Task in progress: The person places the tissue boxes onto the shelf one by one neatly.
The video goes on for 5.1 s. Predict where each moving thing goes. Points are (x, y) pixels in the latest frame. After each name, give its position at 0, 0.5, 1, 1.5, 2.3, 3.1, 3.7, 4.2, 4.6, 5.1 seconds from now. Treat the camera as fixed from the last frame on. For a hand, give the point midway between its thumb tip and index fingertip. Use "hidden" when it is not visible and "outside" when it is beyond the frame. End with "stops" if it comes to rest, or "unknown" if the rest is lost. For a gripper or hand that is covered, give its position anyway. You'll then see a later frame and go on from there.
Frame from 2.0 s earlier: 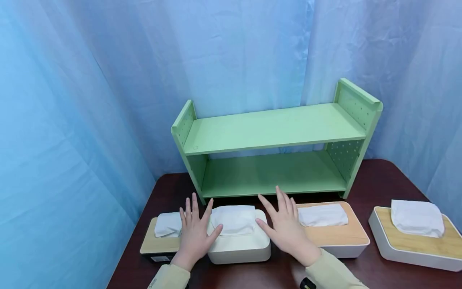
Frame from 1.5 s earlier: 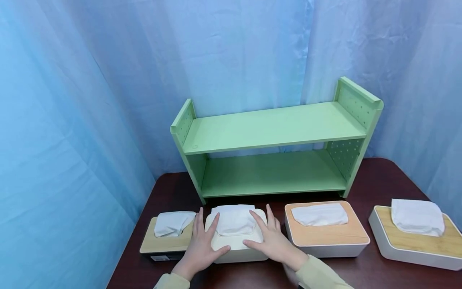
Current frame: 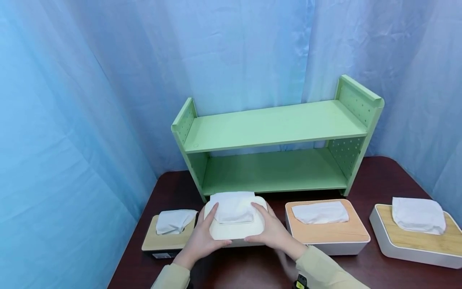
all-white tissue box: (235, 219) (239, 197) (241, 191) (241, 187) (241, 180) (240, 179) (237, 171) stops
left hand: (229, 219) (232, 197) (234, 192) (232, 185) (229, 180) (239, 203) (237, 190) unknown
right hand: (251, 218) (254, 195) (255, 189) (255, 182) (266, 176) (261, 202) (258, 188) (256, 185) (256, 184) (274, 184)

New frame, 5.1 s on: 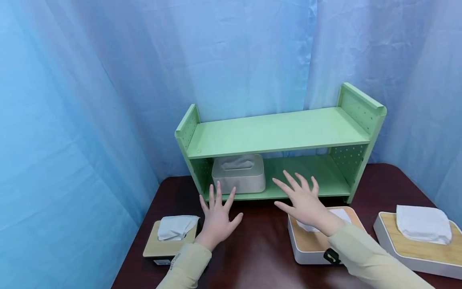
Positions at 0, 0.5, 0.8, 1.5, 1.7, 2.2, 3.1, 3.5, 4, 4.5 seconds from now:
white tissue box with orange wood lid: (330, 234) (330, 234) (330, 234) (330, 234) (330, 234) (328, 234) (325, 230) (319, 208) (311, 201) (311, 200)
left hand: (243, 198) (251, 206) (262, 216) (295, 232) (303, 237) (311, 235) (308, 233) (300, 217) (294, 210) (294, 205)
right hand: (277, 190) (300, 202) (317, 204) (346, 217) (347, 223) (345, 231) (342, 228) (334, 210) (325, 204) (325, 201)

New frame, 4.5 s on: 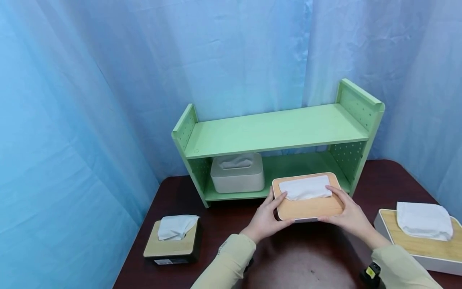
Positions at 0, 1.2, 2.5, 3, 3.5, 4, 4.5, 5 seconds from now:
white tissue box with orange wood lid: (309, 198) (307, 179) (305, 171) (304, 167) stops
left hand: (293, 204) (287, 179) (301, 193) (301, 187) (296, 192) (287, 206) (263, 216) (214, 222)
right hand: (324, 199) (328, 178) (319, 188) (317, 183) (317, 189) (312, 204) (308, 213) (303, 217)

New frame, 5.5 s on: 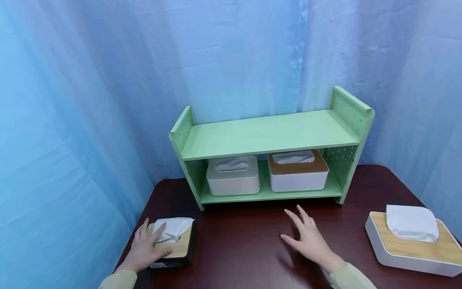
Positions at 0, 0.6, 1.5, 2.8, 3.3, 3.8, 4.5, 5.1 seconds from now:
black tissue box with wood lid: (168, 242) (172, 241) (198, 237) (236, 237) (239, 237) (241, 224) (238, 179) (234, 157)
left hand: (174, 234) (177, 238) (204, 233) (231, 242) (233, 241) (234, 229) (227, 190) (224, 168)
right hand: (286, 221) (259, 225) (238, 238) (251, 242) (254, 240) (258, 229) (260, 187) (254, 165)

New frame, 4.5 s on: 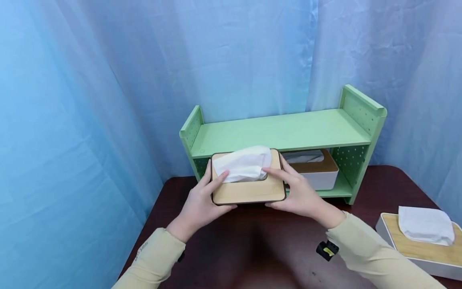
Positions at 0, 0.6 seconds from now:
black tissue box with wood lid: (248, 177) (243, 155)
left hand: (236, 188) (232, 166)
right hand: (268, 186) (263, 164)

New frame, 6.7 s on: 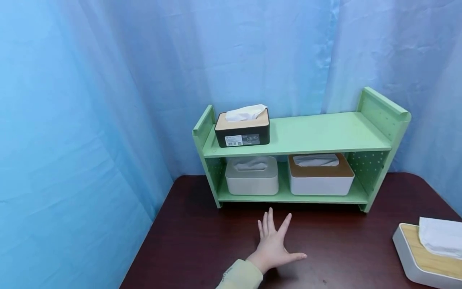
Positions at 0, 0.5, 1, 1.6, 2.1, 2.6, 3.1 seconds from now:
white tissue box with yellow bamboo lid: (437, 256) (431, 254) (427, 253) (381, 246) (345, 240) (326, 237) (309, 235)

